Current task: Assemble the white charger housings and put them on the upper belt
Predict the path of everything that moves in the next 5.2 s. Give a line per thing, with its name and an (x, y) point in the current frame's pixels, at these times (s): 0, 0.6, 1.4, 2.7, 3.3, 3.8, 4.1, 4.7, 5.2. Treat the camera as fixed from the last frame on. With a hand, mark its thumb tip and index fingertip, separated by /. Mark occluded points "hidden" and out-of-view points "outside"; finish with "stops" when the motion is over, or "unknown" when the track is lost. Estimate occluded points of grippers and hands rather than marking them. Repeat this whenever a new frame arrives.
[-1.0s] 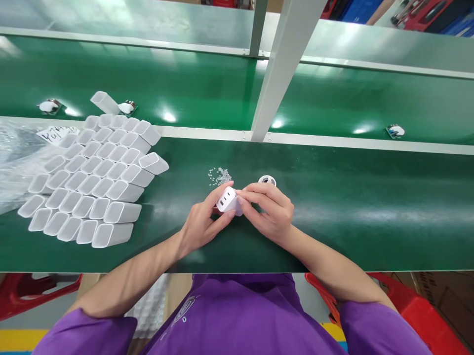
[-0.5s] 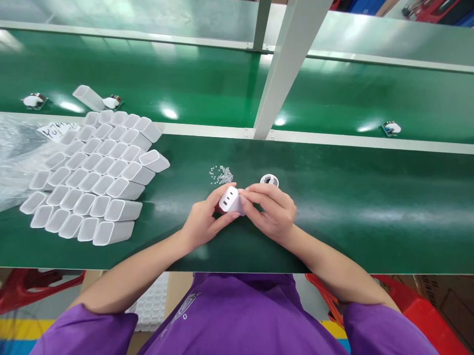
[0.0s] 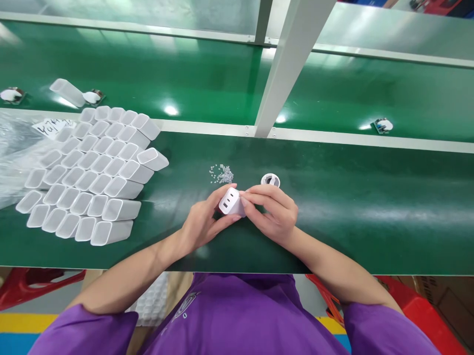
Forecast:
white charger housing: (232, 202) (228, 198) (222, 209) (221, 212) (215, 121) (189, 110) (172, 102) stops
white charger housing: (153, 159) (153, 159) (153, 159) (153, 159) (153, 159) (153, 159) (163, 161) (185, 165) (232, 195)
left hand: (238, 211)/(233, 187) (236, 208)/(228, 184) (231, 198)/(232, 197) (230, 198)/(228, 197) (206, 165)/(222, 166) (176, 156)/(190, 166) (163, 150)/(163, 143) (189, 162)/(181, 159) (230, 194)/(240, 183)
right hand: (245, 198)/(240, 200) (241, 204)/(231, 202) (231, 201)/(223, 196) (230, 203)/(221, 201) (222, 131)/(222, 110) (216, 117)/(209, 107) (217, 165)/(216, 165) (222, 169)/(224, 173) (257, 193)/(252, 196)

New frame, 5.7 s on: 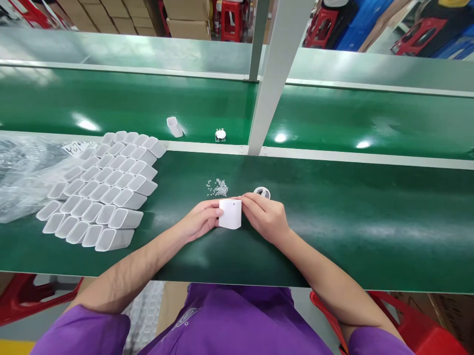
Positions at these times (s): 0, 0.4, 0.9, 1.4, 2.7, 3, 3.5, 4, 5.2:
white charger housing: (230, 213) (231, 210) (230, 206) (229, 206) (218, 215) (217, 215) (216, 213) (217, 214) (209, 132)
left hand: (226, 210)/(238, 204) (229, 211)/(232, 200) (234, 220)/(226, 204) (234, 223)/(223, 203) (228, 208)/(230, 206) (228, 209)/(230, 207) (228, 211)/(229, 208) (227, 209)/(229, 207) (184, 170)/(199, 174)
right hand: (244, 202)/(236, 200) (249, 199)/(242, 203) (246, 206)/(236, 206) (245, 207)/(237, 204) (228, 212)/(227, 208) (228, 214)/(226, 210) (228, 215)/(224, 213) (227, 215)/(224, 213) (227, 135)/(221, 116)

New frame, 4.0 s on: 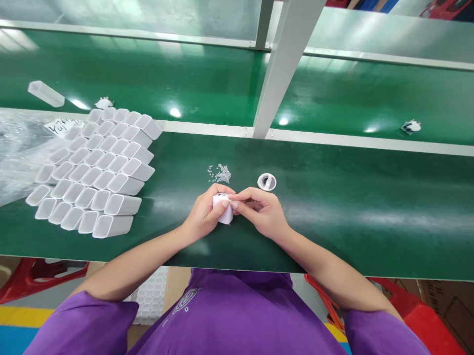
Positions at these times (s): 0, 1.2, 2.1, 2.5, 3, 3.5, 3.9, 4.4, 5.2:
white charger housing: (223, 208) (206, 105) (147, 94) stops
white charger housing: (139, 170) (139, 170) hidden hidden (199, 174) (231, 216) (232, 215) (233, 217) (225, 187)
left hand: (230, 197)/(232, 195) (183, 153)/(199, 158) (154, 157)/(146, 146) (146, 167)/(145, 161) (197, 170)/(196, 165) (233, 208)/(246, 192) (234, 207)/(246, 193) (236, 212)/(247, 195) (222, 181)/(229, 171)
right hand: (231, 204)/(228, 201) (230, 113)/(223, 88) (210, 165)/(213, 169) (237, 174)/(238, 178) (258, 186)/(256, 189) (251, 189)/(246, 193) (249, 191)/(240, 190) (249, 192)/(241, 194) (245, 195)/(239, 197)

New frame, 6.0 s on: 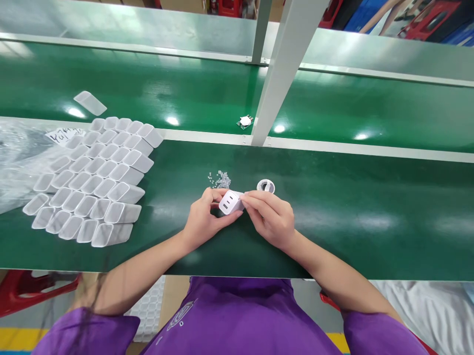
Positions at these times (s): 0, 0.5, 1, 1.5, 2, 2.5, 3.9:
white charger housing: (231, 203) (230, 202) (230, 198) (228, 208) (227, 210) (226, 208) (222, 207)
left hand: (240, 211)/(221, 204) (239, 210)/(225, 207) (232, 204)/(232, 189) (232, 202)/(238, 190) (233, 204)/(238, 198) (232, 208)/(236, 202) (227, 191)/(236, 192)
right hand: (248, 203)/(241, 201) (246, 204)/(239, 200) (243, 200)/(235, 195) (237, 205)/(232, 197) (235, 207)/(231, 201) (235, 209)/(230, 206) (227, 219)/(227, 188)

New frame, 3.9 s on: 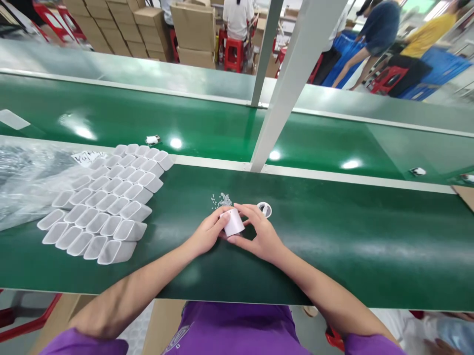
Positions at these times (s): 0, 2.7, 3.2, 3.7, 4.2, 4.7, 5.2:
white charger housing: (233, 221) outside stops
right hand: (229, 237)/(231, 208) (261, 208)/(253, 202) (263, 206)/(253, 199) (264, 215)/(255, 204) (218, 213)/(227, 185) (216, 190)/(215, 178) (217, 178)/(215, 184)

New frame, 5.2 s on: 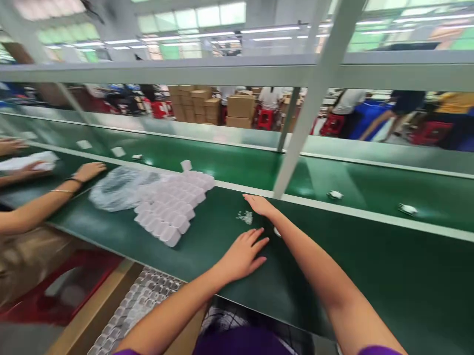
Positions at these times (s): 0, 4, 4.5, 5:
pile of tiny clear plastic pieces: (245, 217) outside outside hidden
right hand: (245, 197)/(242, 203) outside outside (436, 265)/(454, 266)

